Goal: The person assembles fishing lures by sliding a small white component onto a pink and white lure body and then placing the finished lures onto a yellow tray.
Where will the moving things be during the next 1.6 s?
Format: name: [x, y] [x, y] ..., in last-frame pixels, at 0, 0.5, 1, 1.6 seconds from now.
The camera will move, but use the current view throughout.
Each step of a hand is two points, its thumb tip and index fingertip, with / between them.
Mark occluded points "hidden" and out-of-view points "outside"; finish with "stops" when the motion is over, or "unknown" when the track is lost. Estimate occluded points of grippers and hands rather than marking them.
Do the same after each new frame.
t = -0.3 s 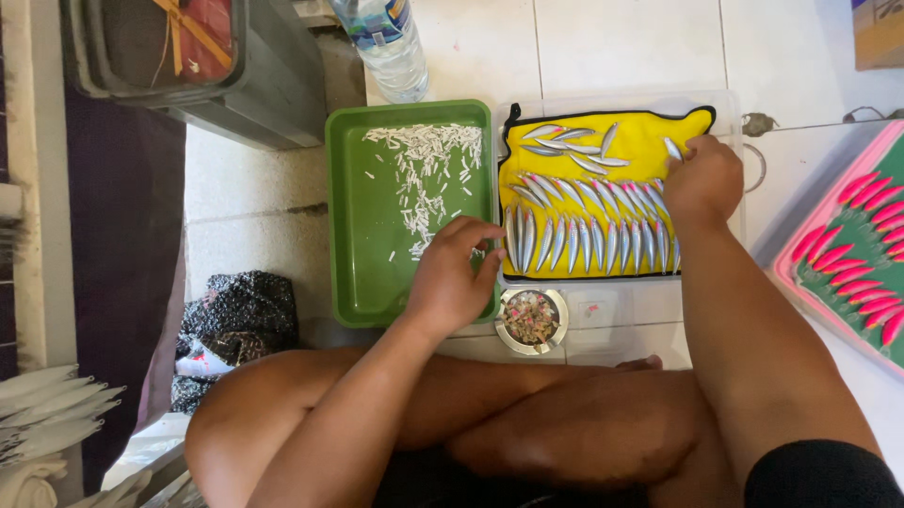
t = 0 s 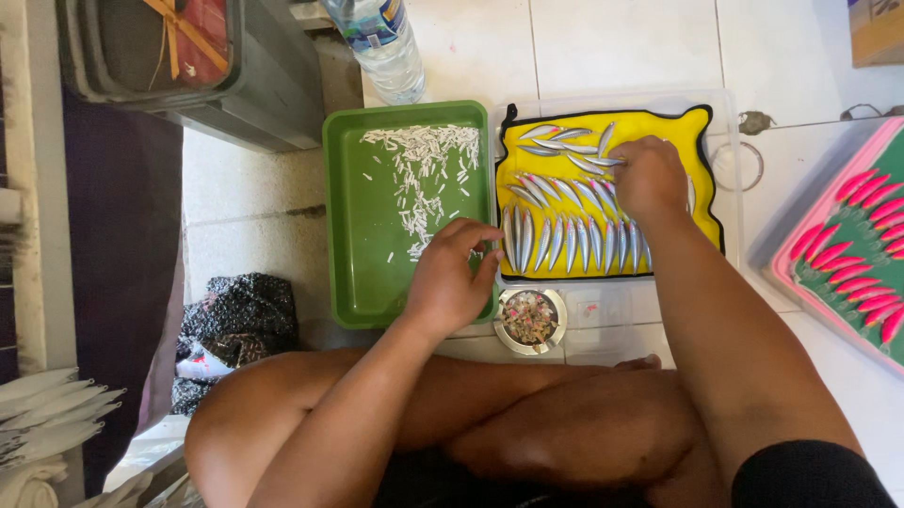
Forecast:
silver-white lure with pink tip: [668, 152] [660, 159] [650, 170] [650, 170]
silver-white lure with pink tip: [606, 161] [618, 140] [475, 251] [384, 189]
left hand: [495, 254]/[501, 236] [486, 241]/[489, 231] [471, 255]/[479, 240] [380, 206]/[369, 196]
right hand: [621, 170]/[613, 159] [635, 158]/[633, 140] [478, 239]/[461, 229] [447, 249]/[453, 252]

